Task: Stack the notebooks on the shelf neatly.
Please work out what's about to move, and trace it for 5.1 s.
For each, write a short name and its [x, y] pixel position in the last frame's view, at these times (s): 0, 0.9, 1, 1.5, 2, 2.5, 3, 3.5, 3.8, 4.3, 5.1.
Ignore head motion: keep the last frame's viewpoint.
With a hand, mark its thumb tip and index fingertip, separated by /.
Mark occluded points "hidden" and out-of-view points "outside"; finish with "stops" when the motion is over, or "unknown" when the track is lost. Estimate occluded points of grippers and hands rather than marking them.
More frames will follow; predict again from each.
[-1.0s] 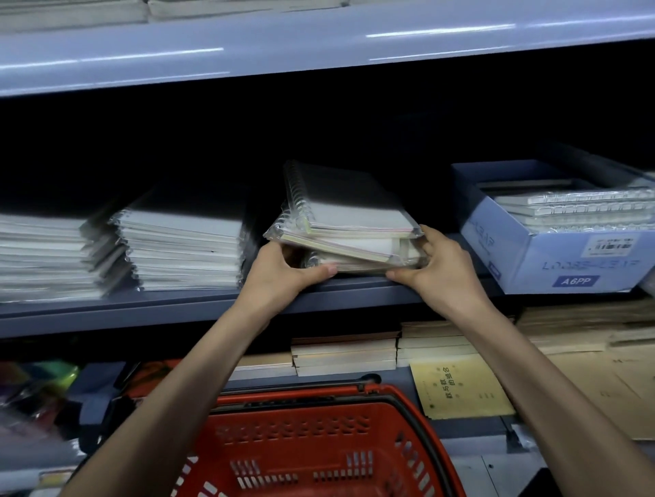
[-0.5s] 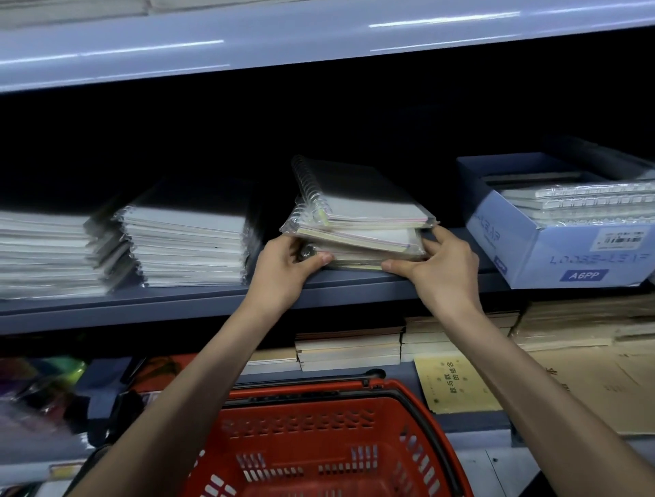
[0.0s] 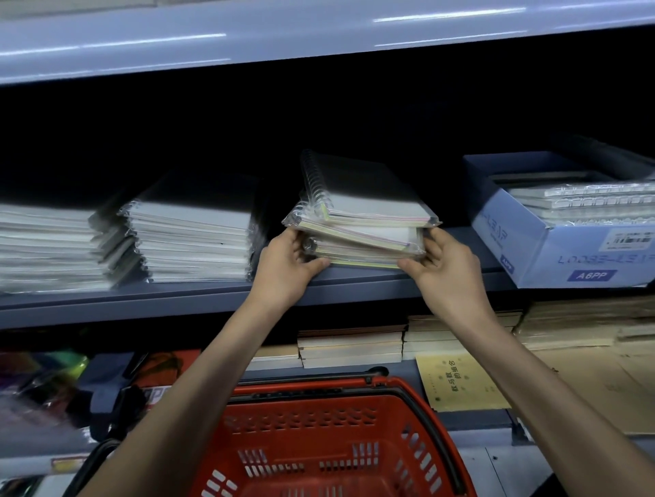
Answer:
left hand: [325, 266]/[315, 234] [325, 264]/[323, 244] [326, 267]/[319, 241] [316, 239]/[305, 211] [330, 229]/[320, 217] [346, 254]/[306, 209] [345, 255]/[301, 213] [345, 254]/[325, 223] [357, 249]/[321, 203] [332, 227]/[334, 215] [358, 217]/[334, 205]
right hand: [399, 261]/[406, 229] [406, 264]/[413, 230] [400, 265]/[417, 226] [399, 253]/[419, 208] [406, 240]/[420, 201] [411, 237]/[428, 206] [421, 246]/[438, 206] [423, 248]/[430, 213] [419, 241]/[426, 210] [424, 236]/[432, 209] [418, 241]/[435, 211]

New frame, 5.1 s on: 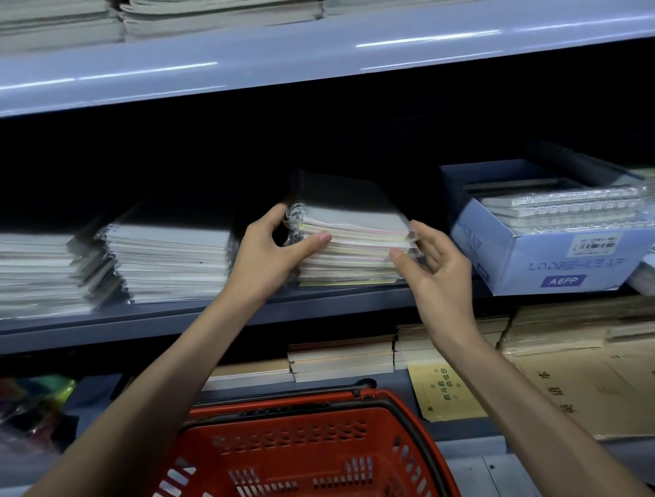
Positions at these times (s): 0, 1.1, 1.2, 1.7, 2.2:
left hand: [332, 232]/[310, 220] [324, 277]/[310, 247] [324, 277]/[310, 249] [319, 285]/[306, 254] [322, 296]/[294, 249]
right hand: [393, 253]/[409, 223] [380, 277]/[389, 230] [381, 273]/[388, 228] [377, 278]/[389, 229] [377, 278]/[412, 220]

